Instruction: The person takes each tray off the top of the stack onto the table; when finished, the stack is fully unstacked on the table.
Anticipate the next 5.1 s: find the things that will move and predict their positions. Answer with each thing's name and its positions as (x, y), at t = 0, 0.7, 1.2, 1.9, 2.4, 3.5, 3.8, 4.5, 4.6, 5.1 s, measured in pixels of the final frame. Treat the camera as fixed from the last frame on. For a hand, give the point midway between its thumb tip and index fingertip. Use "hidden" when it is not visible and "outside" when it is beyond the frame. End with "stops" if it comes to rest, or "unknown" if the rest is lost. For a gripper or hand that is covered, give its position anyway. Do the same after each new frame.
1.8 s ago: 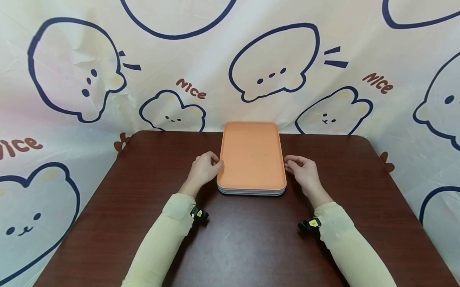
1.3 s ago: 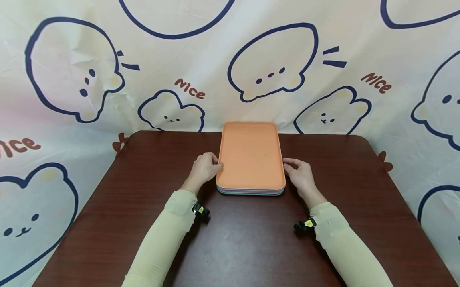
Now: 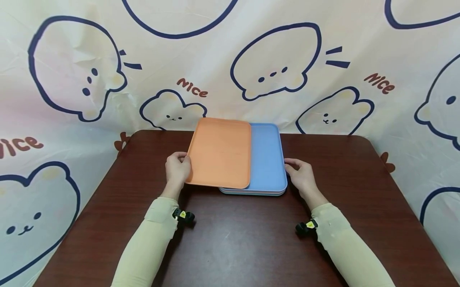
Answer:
orange tray: (220, 152) (188, 153) (166, 157) (158, 158) stops
blue tray: (266, 157) (266, 157) (266, 157) (266, 157) (266, 157) (266, 157) (266, 157) (253, 156) (253, 156) (249, 156)
left hand: (183, 155) (150, 157) (128, 162) (120, 163) (120, 162) (188, 158) (207, 163) (217, 166) (217, 165) (212, 166)

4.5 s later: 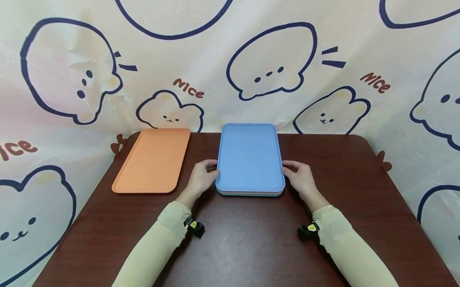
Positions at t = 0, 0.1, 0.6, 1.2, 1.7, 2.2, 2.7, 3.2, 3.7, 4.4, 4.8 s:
blue tray: (250, 157) (250, 157) (246, 157) (225, 157) (214, 156) (211, 156) (211, 156) (215, 159) (227, 156) (261, 154) (274, 157)
orange tray: hidden hidden hidden hidden hidden hidden hidden (183, 160) (210, 158) stops
green tray: hidden hidden (246, 195) (224, 194) (212, 195) (208, 194) hidden hidden hidden hidden hidden
left hand: (214, 167) (214, 166) (209, 167) (188, 167) (176, 166) stops
right hand: (278, 165) (277, 165) (273, 165) (252, 164) (239, 164) (235, 164) (237, 163) (242, 162) (255, 161) (289, 162) (303, 163)

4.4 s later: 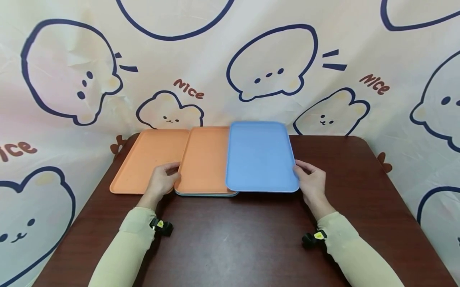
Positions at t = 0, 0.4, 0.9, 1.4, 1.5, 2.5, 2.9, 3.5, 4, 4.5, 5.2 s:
blue tray: (261, 155) (274, 158) (275, 162) stops
orange tray: (206, 159) (206, 159) (206, 159) (206, 159) (206, 159) (206, 159) (206, 159) (206, 159) (209, 158) (212, 156) (223, 157)
right hand: (289, 163) (303, 165) (302, 167) (299, 171) (299, 171) (267, 165) (251, 165) (234, 166) (233, 167) (234, 164) (249, 162)

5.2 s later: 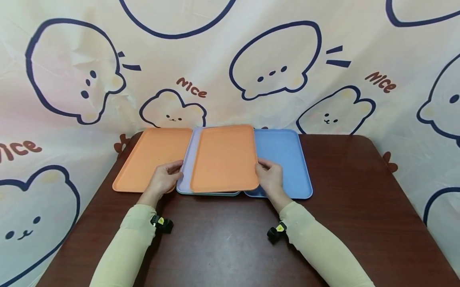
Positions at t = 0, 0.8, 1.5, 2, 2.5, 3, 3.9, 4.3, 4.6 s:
orange tray: (225, 158) (272, 156) (304, 160) (325, 160) (339, 161) (340, 162) stops
right hand: (251, 161) (300, 163) (337, 165) (359, 167) (375, 167) (377, 168) (372, 170) (368, 163) (347, 160)

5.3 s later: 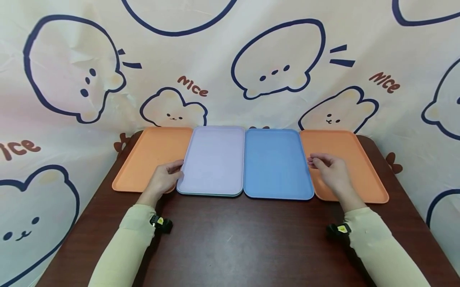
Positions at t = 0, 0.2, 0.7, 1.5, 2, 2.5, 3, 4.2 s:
lavender tray: (213, 159) (213, 159) (213, 159) (213, 159) (213, 159) (213, 159) (216, 157) (242, 166)
right hand: (307, 156) (295, 156) (267, 156) (244, 157) (238, 159) (238, 159) (241, 154) (265, 151)

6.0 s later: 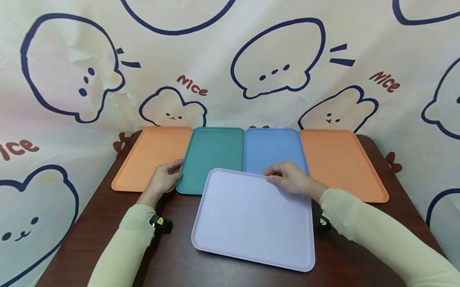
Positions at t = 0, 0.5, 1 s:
lavender tray: (255, 217) (253, 234) (251, 240)
right hand: (260, 178) (257, 192) (252, 197)

